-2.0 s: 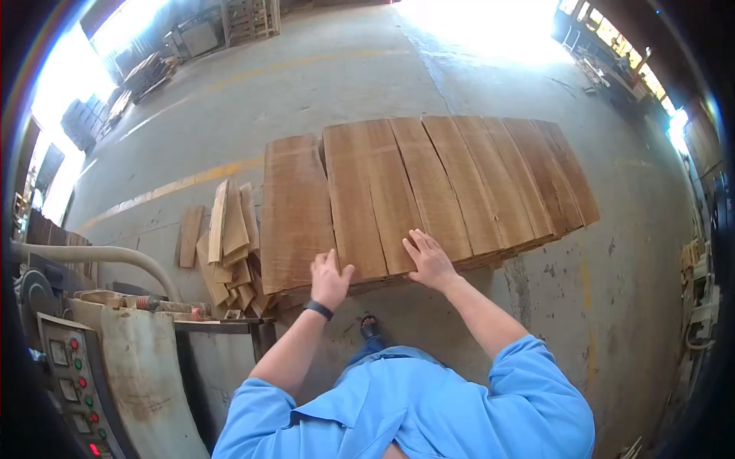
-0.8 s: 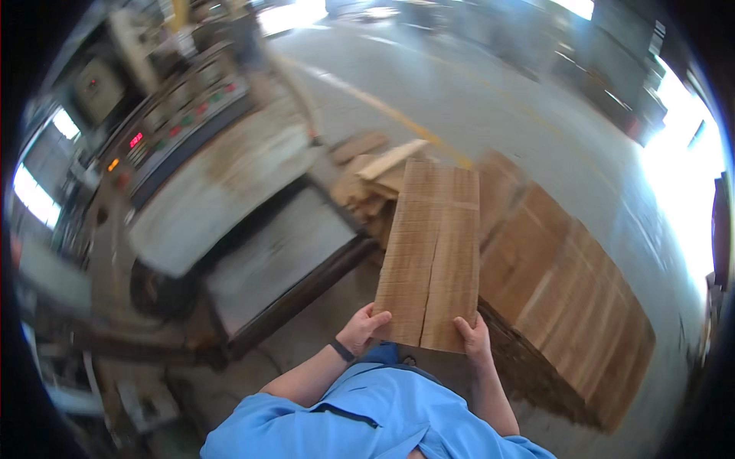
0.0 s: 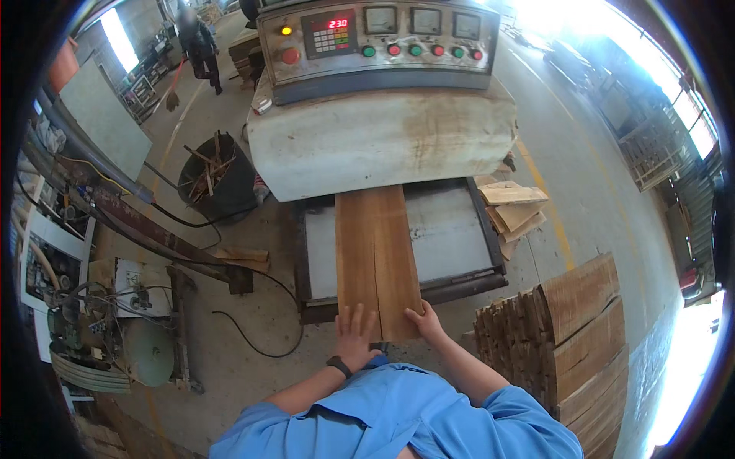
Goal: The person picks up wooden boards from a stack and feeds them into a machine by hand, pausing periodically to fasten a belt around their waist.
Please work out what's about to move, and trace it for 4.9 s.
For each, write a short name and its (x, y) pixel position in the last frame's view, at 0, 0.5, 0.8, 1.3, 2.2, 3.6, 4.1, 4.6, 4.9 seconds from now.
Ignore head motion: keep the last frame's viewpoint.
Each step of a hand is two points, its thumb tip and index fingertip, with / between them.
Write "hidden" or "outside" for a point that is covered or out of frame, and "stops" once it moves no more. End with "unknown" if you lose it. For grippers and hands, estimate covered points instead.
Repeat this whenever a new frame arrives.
wide split wooden board: (376, 259) (366, 240) (367, 227) (382, 225) (415, 241) hidden hidden hidden hidden
left hand: (378, 348)/(368, 311) (383, 318)/(385, 292) (377, 287)/(378, 261) (372, 266)/(372, 242) (458, 362)/(458, 359) (491, 361)/(489, 359) (444, 363)/(437, 349) (442, 356)/(438, 352) (412, 343)/(409, 336)
right hand: (405, 310)/(411, 301) (420, 302)/(426, 288) (446, 326)/(449, 318) (423, 370)/(423, 368) outside (502, 439)/(497, 439) (473, 449)/(464, 444) (443, 451)/(438, 450) (434, 452)/(429, 451)

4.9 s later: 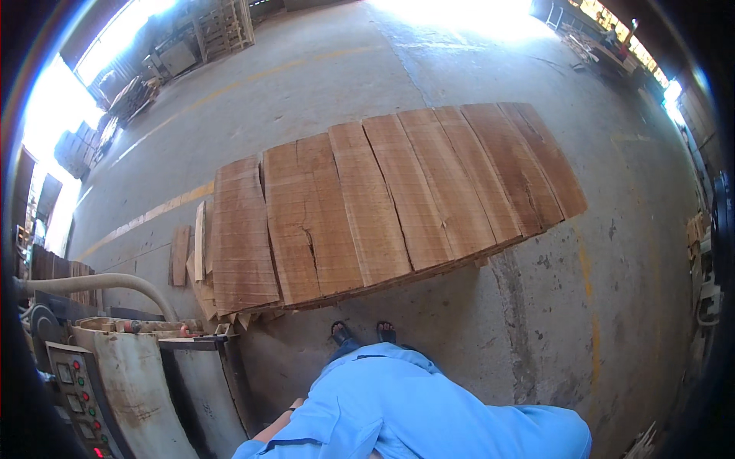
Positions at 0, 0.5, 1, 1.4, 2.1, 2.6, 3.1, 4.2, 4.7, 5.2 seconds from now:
pair of light brown boards: (389, 195) (389, 195) (389, 195) (377, 191) (370, 241) (272, 315) (223, 444) outside outside outside
left hand: (312, 398)/(309, 396) (319, 368)/(315, 365) (378, 287)/(366, 252) (353, 276)/(345, 246) (353, 309)/(338, 304) (306, 369)/(300, 359) (283, 448)/(287, 445) (283, 450)/(261, 448) (264, 446)/(248, 438) (249, 443)/(233, 435)
right hand: (441, 376)/(443, 374) (447, 379)/(452, 377) (434, 269)/(436, 238) (404, 264)/(412, 240) (409, 307)/(418, 286) (351, 345)/(351, 317) (273, 423)/(263, 403) (270, 426)/(253, 426) (249, 424)/(238, 424) (268, 420)/(256, 416)

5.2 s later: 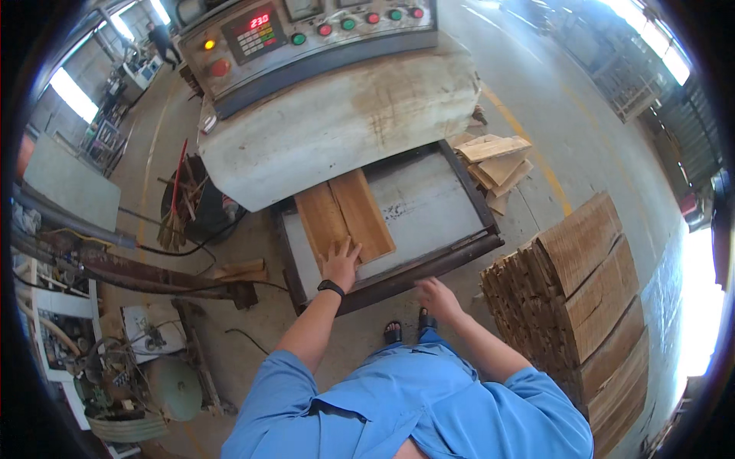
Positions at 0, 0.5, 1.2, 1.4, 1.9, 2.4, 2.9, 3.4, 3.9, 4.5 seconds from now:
pair of light brown boards: (342, 216) (366, 213) (491, 294) hidden hidden hidden hidden hidden hidden hidden
pair of light boards, one narrow: (613, 350) (613, 350) (613, 350) (613, 350) (622, 383) (619, 381) (616, 374) (591, 365) (602, 381) (602, 377)
dark board with cracked knot: (618, 390) (618, 390) (618, 390) (618, 390) (618, 390) (618, 390) (618, 390) (618, 390) (635, 430) (625, 432)
left hand: (356, 266)/(359, 245) (357, 250)/(359, 225) (547, 377)/(554, 368) (576, 393)/(585, 380) (585, 400)/(589, 383) (581, 391)/(583, 384) (580, 376)/(584, 363) (553, 375)/(549, 363) (559, 406)/(556, 404) (560, 401)/(558, 401)
right hand: (421, 299)/(419, 282) (466, 361)/(469, 354) (576, 412)/(582, 410) (587, 422)/(596, 425) (587, 416)/(596, 420) (580, 424)/(595, 419) (586, 407)/(596, 411) (579, 441)/(573, 448) (581, 439)/(581, 438) outside/(559, 453)

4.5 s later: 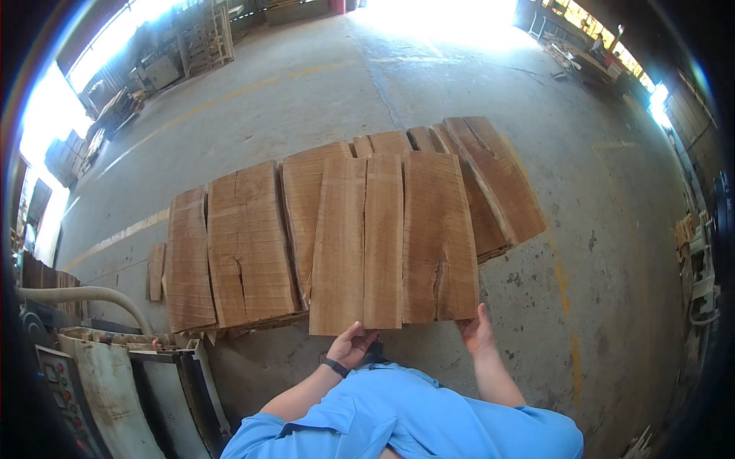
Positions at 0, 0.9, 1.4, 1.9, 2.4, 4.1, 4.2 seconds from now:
pair of light boards, one narrow: (358, 241) (336, 247) (308, 278) (187, 386) outside (186, 453) (184, 455)
dark board with cracked knot: (440, 235) (421, 243) (409, 263) (287, 316) (191, 403) (162, 414) (162, 415)
left hand: (358, 323)/(363, 319) (341, 312)/(344, 309) (325, 314)/(325, 313) (240, 406)/(240, 401) outside (245, 452)/(222, 447) (243, 453)/(219, 450)
right hand: (480, 304)/(470, 298) (450, 295)/(446, 284) (425, 295)/(418, 282) (305, 341)/(299, 324) (230, 393)/(229, 379) (207, 392)/(189, 398) (207, 392)/(189, 398)

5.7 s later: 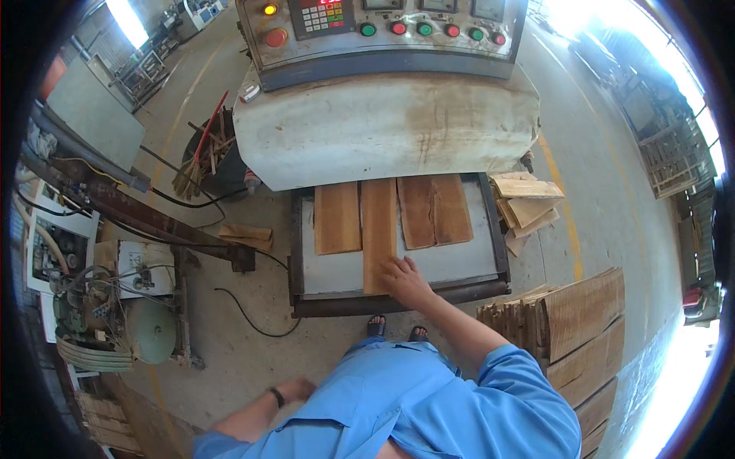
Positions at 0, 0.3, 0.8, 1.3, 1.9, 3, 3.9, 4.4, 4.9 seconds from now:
pair of light boards, one narrow: (358, 224) (349, 215) (353, 200) (353, 200) (353, 200) hidden hidden hidden hidden
left hand: (316, 383)/(316, 383) (303, 381)/(303, 379) (290, 347)/(291, 343) (303, 311)/(307, 306) (374, 356)/(375, 355) (441, 357)/(443, 347) outside outside outside
right hand: (389, 293)/(379, 275) (382, 251)/(375, 237) (410, 286)/(408, 268) (445, 369)/(450, 364) (428, 410)/(426, 406) outside outside outside outside

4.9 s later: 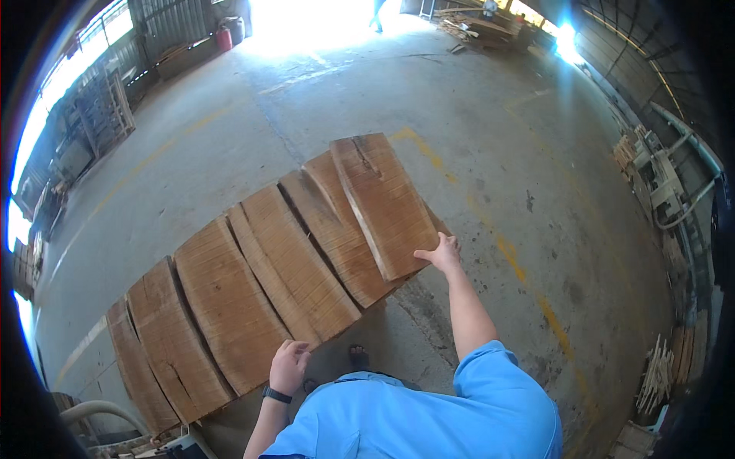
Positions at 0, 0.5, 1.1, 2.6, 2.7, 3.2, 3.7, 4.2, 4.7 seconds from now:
brown board with split end: (385, 204) (374, 208) (368, 213) (331, 277) (322, 277) (326, 287) (254, 349) outside outside
reddish brown wooden board: (137, 369) (137, 369) (144, 375) (158, 380) (153, 381) (159, 406) outside outside outside
left hand: (307, 355)/(306, 348) (287, 363)/(287, 357) (170, 423)/(161, 432) (177, 441)/(178, 433) (174, 438)/(174, 429) outside/(199, 453) outside outside outside
right hand: (418, 255)/(444, 233) (424, 253)/(429, 249) (411, 255)/(424, 246) (384, 337)/(402, 327) (382, 336)/(388, 325) (362, 349)/(358, 332) (331, 404)/(318, 380) outside outside

